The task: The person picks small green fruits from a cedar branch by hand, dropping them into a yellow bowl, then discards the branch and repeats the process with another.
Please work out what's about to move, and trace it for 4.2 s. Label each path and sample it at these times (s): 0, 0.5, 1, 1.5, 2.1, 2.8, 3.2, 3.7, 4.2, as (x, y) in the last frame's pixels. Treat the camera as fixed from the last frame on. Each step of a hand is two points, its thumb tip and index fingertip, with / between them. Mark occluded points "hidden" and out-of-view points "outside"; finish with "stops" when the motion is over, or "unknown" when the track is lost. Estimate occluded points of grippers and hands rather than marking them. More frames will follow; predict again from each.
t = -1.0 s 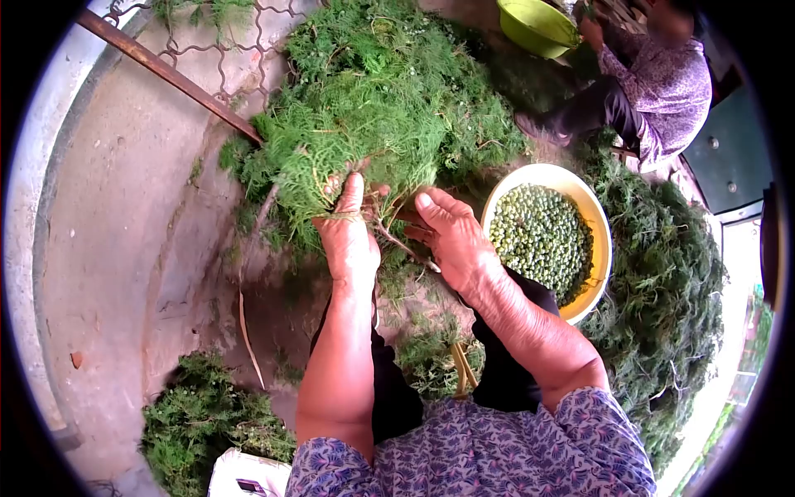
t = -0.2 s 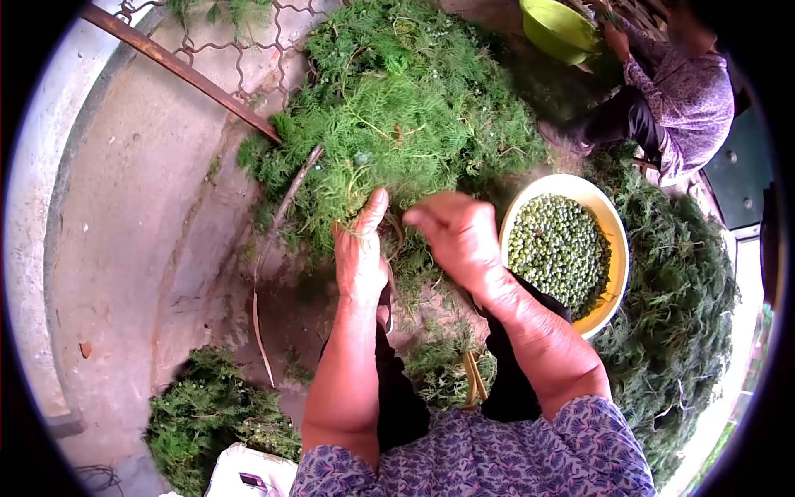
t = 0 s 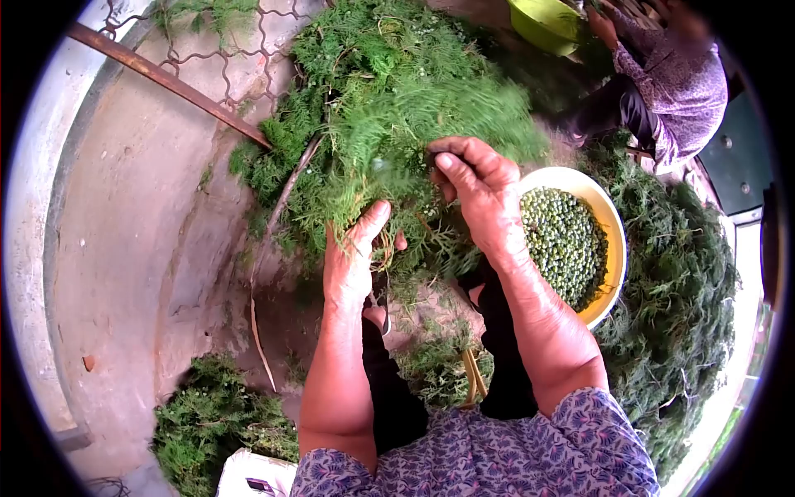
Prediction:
green cedar branch: (397, 149) (398, 153) (392, 163) (385, 160) (393, 153) (406, 156) (404, 161) (447, 278) (462, 396)
handful of small green fruits: hidden (427, 179) (442, 179) (431, 194) (450, 162) (502, 155) hidden hidden hidden
left hand: (383, 197)/(387, 190) (402, 207)/(397, 198) (425, 214)/(417, 190) (398, 205)/(392, 190) (392, 215)/(380, 191) (369, 206)/(382, 196) (373, 221)/(379, 207) (437, 360)/(440, 325) (425, 450)/(433, 422)
right hand: (440, 162)/(432, 151) (415, 192)/(417, 171) (453, 154)/(441, 153) (421, 204)/(421, 182) (469, 151)/(462, 150) (492, 163)/(494, 150) (579, 235)/(585, 216) (485, 345)/(461, 320) (609, 357)/(624, 344)

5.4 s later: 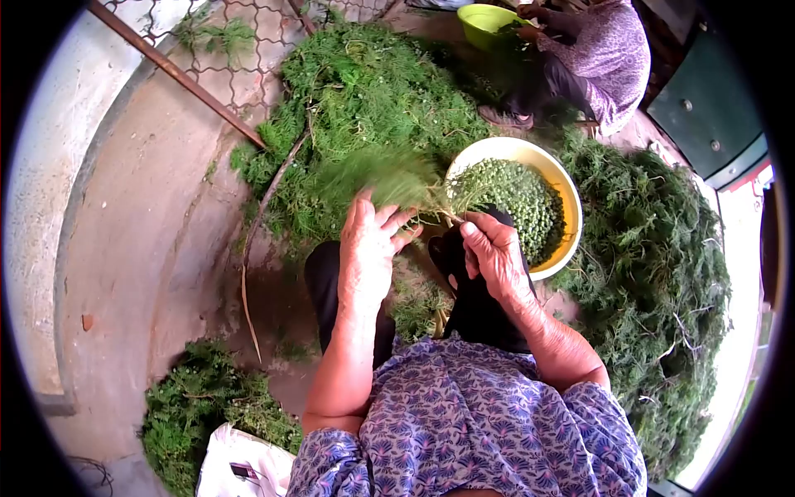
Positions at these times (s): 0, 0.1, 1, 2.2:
green cedar branch: (400, 184) (411, 167) (715, 280) hidden
right hand: (465, 224)/(458, 225) (480, 216)/(470, 231) (703, 311)/(705, 315) (387, 182)/(387, 177)

